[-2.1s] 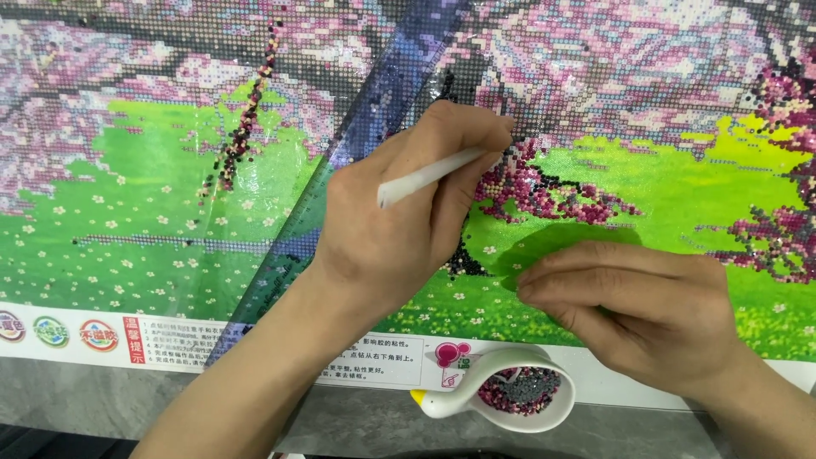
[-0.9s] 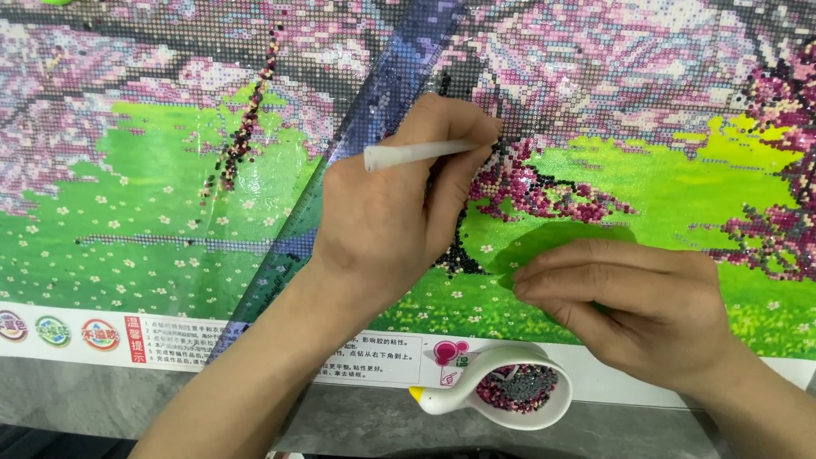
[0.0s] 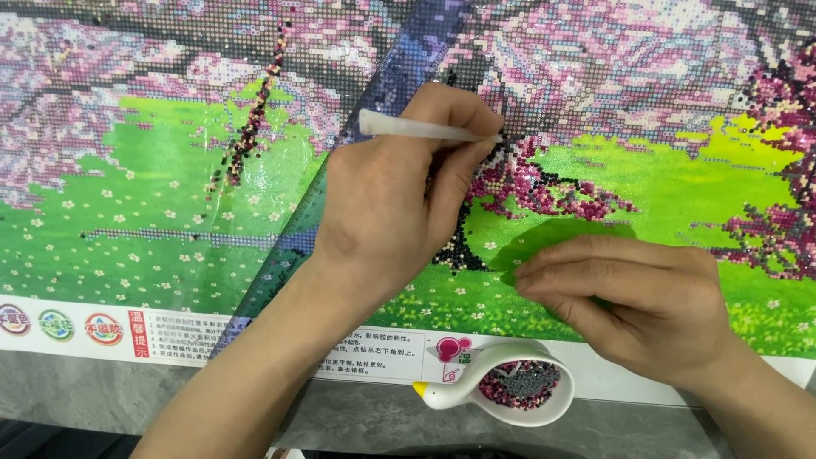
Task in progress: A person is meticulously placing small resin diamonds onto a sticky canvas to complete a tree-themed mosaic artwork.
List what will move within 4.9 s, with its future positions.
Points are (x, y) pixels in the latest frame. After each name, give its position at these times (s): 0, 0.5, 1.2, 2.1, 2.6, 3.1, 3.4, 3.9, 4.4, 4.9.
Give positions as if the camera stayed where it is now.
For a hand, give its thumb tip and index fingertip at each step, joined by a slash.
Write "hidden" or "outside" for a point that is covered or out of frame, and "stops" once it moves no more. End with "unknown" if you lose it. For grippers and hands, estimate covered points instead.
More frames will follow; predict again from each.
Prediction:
left hand: (484, 142)/(485, 123) (481, 142)/(483, 122) (483, 149)/(485, 130) (481, 153)/(487, 136) (476, 131)/(493, 108) (482, 133)/(501, 117) (484, 136)/(497, 116) (482, 137)/(487, 115) stops
right hand: (537, 295)/(525, 287) (535, 294)/(523, 285) (531, 298)/(525, 289) (574, 288)/(544, 288) (589, 268)/(552, 263) (584, 268)/(546, 262) (586, 264)/(546, 263) (582, 263)/(545, 264) (574, 261)/(544, 263) (571, 265)/(543, 263)

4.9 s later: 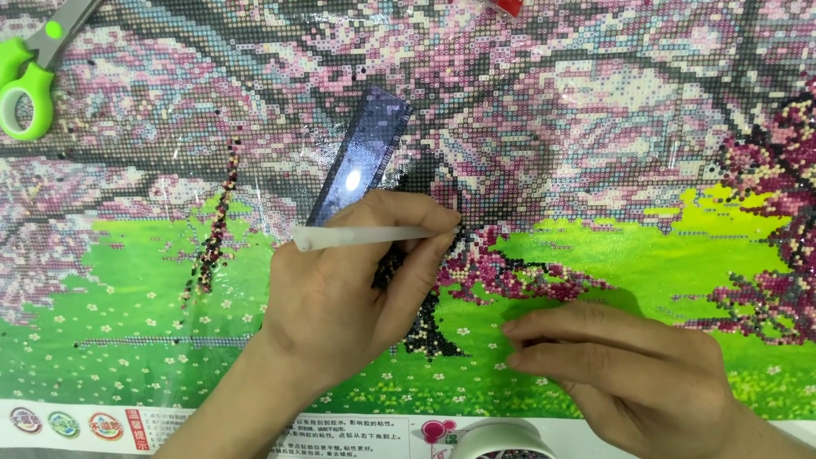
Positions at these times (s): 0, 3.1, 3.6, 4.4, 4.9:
white diamond applicator pen: (376, 233) (382, 226) (381, 230) (382, 240) (341, 216)
left hand: (436, 238)/(440, 221) (453, 241)/(444, 219) (456, 238)/(450, 220) (449, 240)/(452, 226) (435, 234)/(433, 218)

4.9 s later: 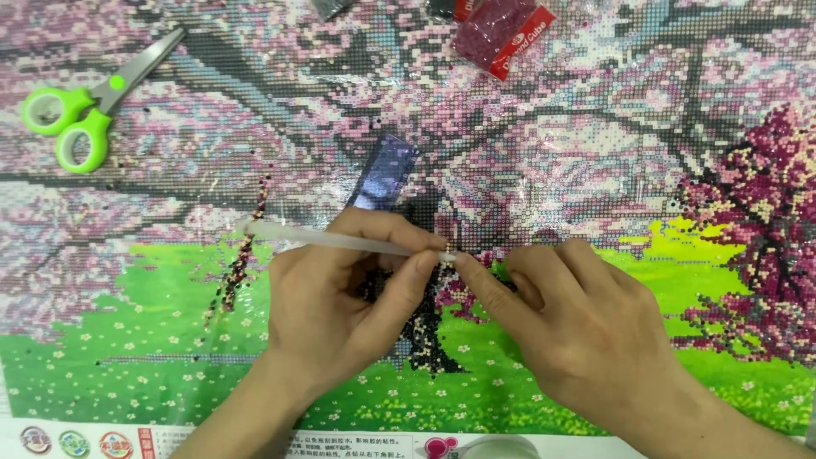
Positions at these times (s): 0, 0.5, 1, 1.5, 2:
white diamond applicator pen: (349, 242) (301, 356) (373, 428) stops
translucent blue ruler: (326, 287) (326, 287) (321, 300) (318, 300) (307, 307)
left hand: (429, 256)/(427, 244) (368, 427)/(366, 408) (335, 404)/(301, 381) (308, 371)/(277, 349) (298, 383)/(264, 363)
right hand: (525, 279)/(461, 260) (565, 266)/(486, 251) (558, 262)/(520, 246) (536, 267)/(471, 255) (580, 250)/(509, 254)

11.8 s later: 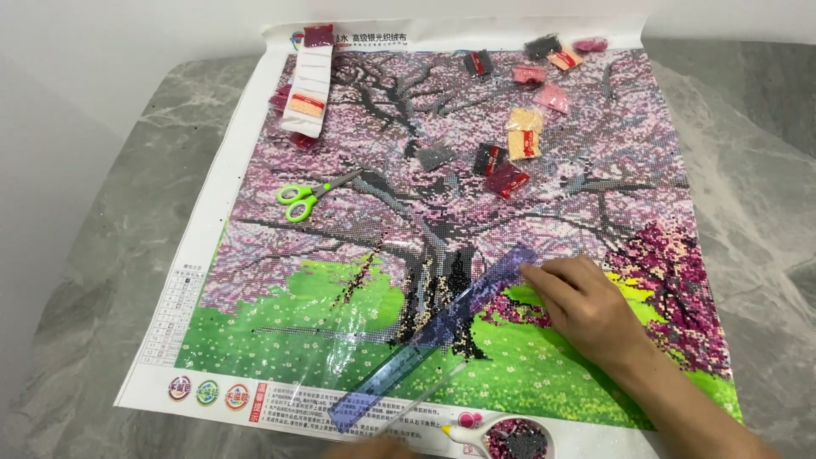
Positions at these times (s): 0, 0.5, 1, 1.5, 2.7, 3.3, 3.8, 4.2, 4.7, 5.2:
white diamond applicator pen: (423, 398) (444, 388) (456, 292) (463, 297) (465, 310) (513, 383) (533, 400) stops
left hand: (430, 457)/(409, 451) (445, 421)/(435, 385) (476, 314)/(481, 306) (484, 325)/(485, 321) (488, 334)/(490, 330) (528, 384)/(541, 412) (541, 410)/(541, 419) (538, 409)/(540, 426) (538, 409)/(545, 427) (542, 409)/(546, 430)
right hand: (533, 286)/(525, 267) (506, 331)/(505, 317) (504, 366)/(502, 343) (512, 373)/(506, 335) (513, 385)/(504, 348) (522, 346)/(514, 320) (518, 348)/(511, 323) (515, 350)/(509, 323) stops

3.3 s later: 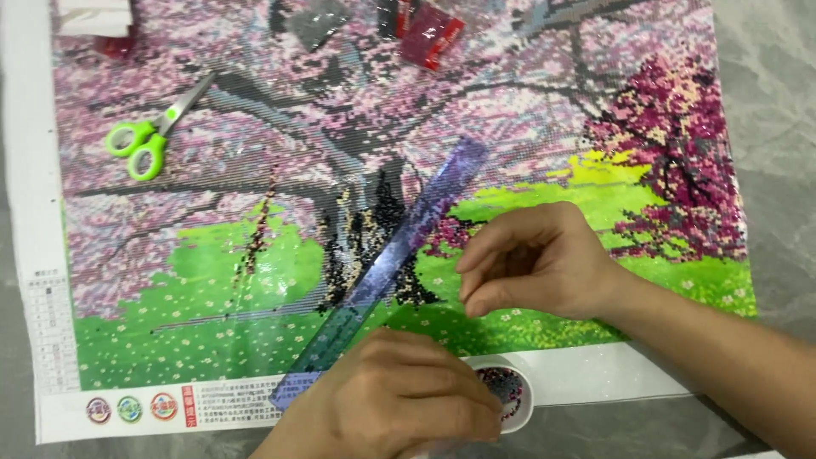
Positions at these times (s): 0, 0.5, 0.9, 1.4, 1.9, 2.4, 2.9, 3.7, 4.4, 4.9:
white diamond applicator pen: (440, 442) (485, 420) (488, 421) (489, 421) (486, 425) (455, 420) (484, 414) stops
left hand: (465, 435)/(501, 428) (500, 425)/(506, 414) (495, 424)/(506, 418) (497, 416)/(513, 417) (501, 424)/(514, 425) (503, 421)/(505, 420) (518, 405)/(506, 405) (514, 405)/(514, 399) stops
right hand: (475, 307)/(462, 270) (469, 315)/(456, 280) (466, 317)/(453, 280) (467, 320)/(451, 283) (466, 322)/(450, 283) (466, 323)/(450, 285) (465, 326)/(450, 288) stops

